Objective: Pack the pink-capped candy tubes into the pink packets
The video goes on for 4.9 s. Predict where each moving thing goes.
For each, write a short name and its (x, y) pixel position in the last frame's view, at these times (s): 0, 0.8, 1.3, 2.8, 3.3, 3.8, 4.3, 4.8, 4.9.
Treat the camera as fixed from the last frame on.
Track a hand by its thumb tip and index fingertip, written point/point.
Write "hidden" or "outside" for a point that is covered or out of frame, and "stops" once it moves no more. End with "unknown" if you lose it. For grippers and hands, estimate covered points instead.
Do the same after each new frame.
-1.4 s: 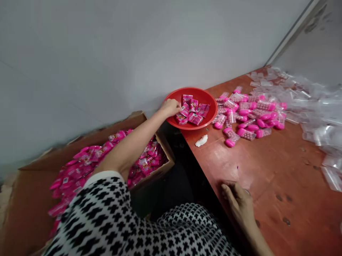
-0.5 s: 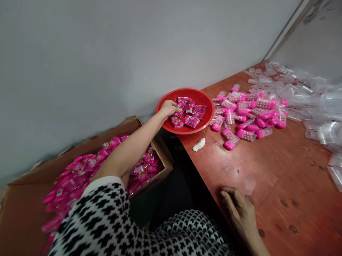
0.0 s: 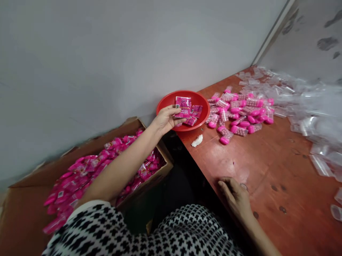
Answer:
stack of pink packets: (183, 107) (167, 102) (199, 152) (186, 184) (203, 179) (213, 182) (217, 181) stops
left hand: (181, 110)/(181, 108) (168, 102)/(166, 104) (197, 155)/(198, 147) (187, 186)/(188, 182) (202, 184)/(202, 173) (214, 187)/(215, 177) (215, 187)/(218, 177) (215, 184)/(215, 173) (212, 183)/(215, 176)
right hand: (221, 183)/(219, 183) (220, 183)/(218, 183) (214, 160)/(214, 147) (197, 189)/(194, 184) (213, 186)/(210, 175) (222, 185)/(219, 182) (224, 185)/(223, 181) (220, 187)/(218, 186) (221, 186)/(217, 184)

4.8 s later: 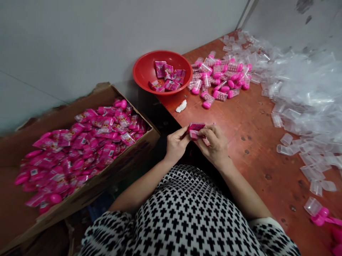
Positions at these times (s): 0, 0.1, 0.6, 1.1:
stack of pink packets: (196, 131) (196, 129) (212, 113) (218, 112)
pink packet: hidden (192, 137) (201, 141) (163, 78)
left hand: (195, 134)/(195, 127) (192, 133)/(195, 129) (201, 137)/(197, 144) (167, 65)/(162, 73)
right hand: (198, 135)/(197, 135) (199, 135)/(196, 134) (225, 111)/(227, 110) (225, 111)/(227, 113)

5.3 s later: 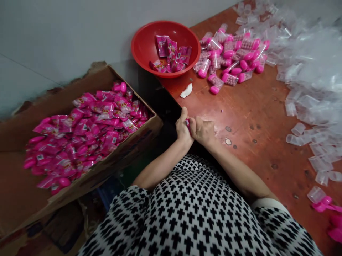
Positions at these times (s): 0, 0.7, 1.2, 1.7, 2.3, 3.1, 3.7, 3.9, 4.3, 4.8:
stack of pink packets: (188, 123) (202, 126) (193, 125) (200, 122) (213, 117) (219, 111) (225, 115) stops
left hand: (185, 105)/(186, 122) (192, 102)/(192, 120) unknown
right hand: (189, 121)/(192, 126) (204, 120)/(204, 122) (194, 117)/(195, 122) (204, 125)/(203, 121) (215, 123)/(213, 124) (217, 110)/(217, 107) (228, 113)/(228, 108) (235, 118)/(234, 114) (234, 122)/(232, 120) (224, 112)/(226, 105)

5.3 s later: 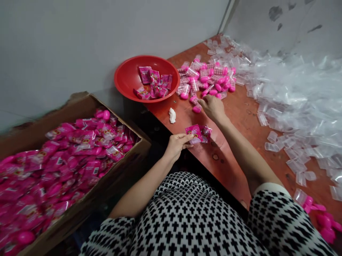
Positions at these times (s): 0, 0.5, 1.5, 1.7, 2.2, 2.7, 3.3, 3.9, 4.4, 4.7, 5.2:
pink packet: (193, 134) (182, 129) (201, 125) (202, 126) (205, 128) (203, 133) (182, 134) hidden hidden hidden hidden
pink packet: hidden hidden hidden hidden hidden hidden hidden (206, 134) (206, 131) (198, 134) (183, 132)
pink-capped candy tube: hidden (205, 99) (206, 138) (204, 142) (206, 139) (204, 141) (186, 140) hidden hidden hidden hidden
left hand: (195, 135)/(193, 138) (182, 127)/(181, 131) (207, 133)/(203, 135) (209, 134)/(204, 138) (211, 137)/(207, 142) (212, 141)/(208, 146) (182, 141)/(184, 143) (206, 138)/(209, 133) (206, 139)/(204, 130) (199, 136)/(197, 138) (185, 128)/(184, 130)
right hand: (198, 101)/(201, 103) (202, 106)/(205, 105) (205, 146)/(207, 141) (207, 146)/(207, 142) (209, 144)/(209, 141) (206, 147)/(210, 144) (200, 148)/(202, 146) (221, 143)/(219, 145) (210, 134)/(214, 130) (202, 128)/(202, 125) (207, 114)/(205, 110)

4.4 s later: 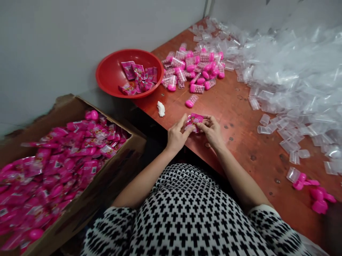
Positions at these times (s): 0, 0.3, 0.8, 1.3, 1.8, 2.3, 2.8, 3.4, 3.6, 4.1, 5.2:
pink packet: (194, 120) (187, 123) (172, 123) (172, 118) (181, 114) (185, 114) (188, 116) (184, 117) (183, 119) (187, 122) (187, 123)
pink-capped candy tube: (191, 101) (191, 101) (192, 100) (191, 123) (189, 127) (190, 128) (192, 127) (191, 128) (186, 131) (187, 133) (188, 134)
left hand: (194, 127)/(192, 119) (185, 125)/(185, 128) (171, 119)/(171, 121) (171, 116)/(173, 119) (184, 116)/(184, 123) (192, 121)/(190, 126) (195, 122)/(194, 130) (191, 122)/(190, 128) (187, 121)/(187, 128) (190, 124)/(189, 130) (190, 126)/(192, 131)
right hand: (197, 122)/(202, 118) (189, 117)/(190, 115) (196, 103)/(194, 100) (191, 127)/(193, 131) (189, 132)/(188, 134) (190, 131)/(188, 134) (192, 130)/(192, 136) (189, 131)/(190, 137) (194, 130)/(190, 134) (197, 127)/(195, 131) (197, 128)/(195, 129)

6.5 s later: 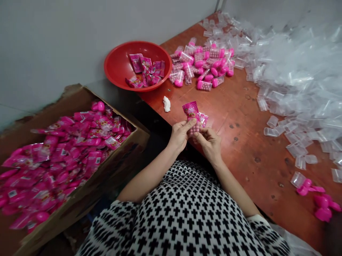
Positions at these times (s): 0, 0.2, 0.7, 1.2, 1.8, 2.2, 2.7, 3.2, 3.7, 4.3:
pink packet: hidden hidden hidden hidden hidden hidden hidden (201, 120) (197, 116) (179, 114)
left hand: (197, 118)/(197, 124) (199, 122)/(198, 128) (202, 134)/(198, 139) (192, 117)/(194, 125) (199, 123)/(198, 127) (198, 128)/(197, 134) (173, 119)/(173, 111) (200, 123)/(202, 119) (196, 119)/(196, 123) (180, 113)/(179, 118)
right hand: (196, 133)/(197, 130) (196, 132)/(197, 131) (199, 114)/(202, 117) (197, 128)/(197, 126) (194, 133)/(195, 131) (194, 128)/(200, 131) (208, 120)/(208, 127) (213, 119)/(214, 122) (197, 117)/(202, 110) (204, 85)/(204, 85)

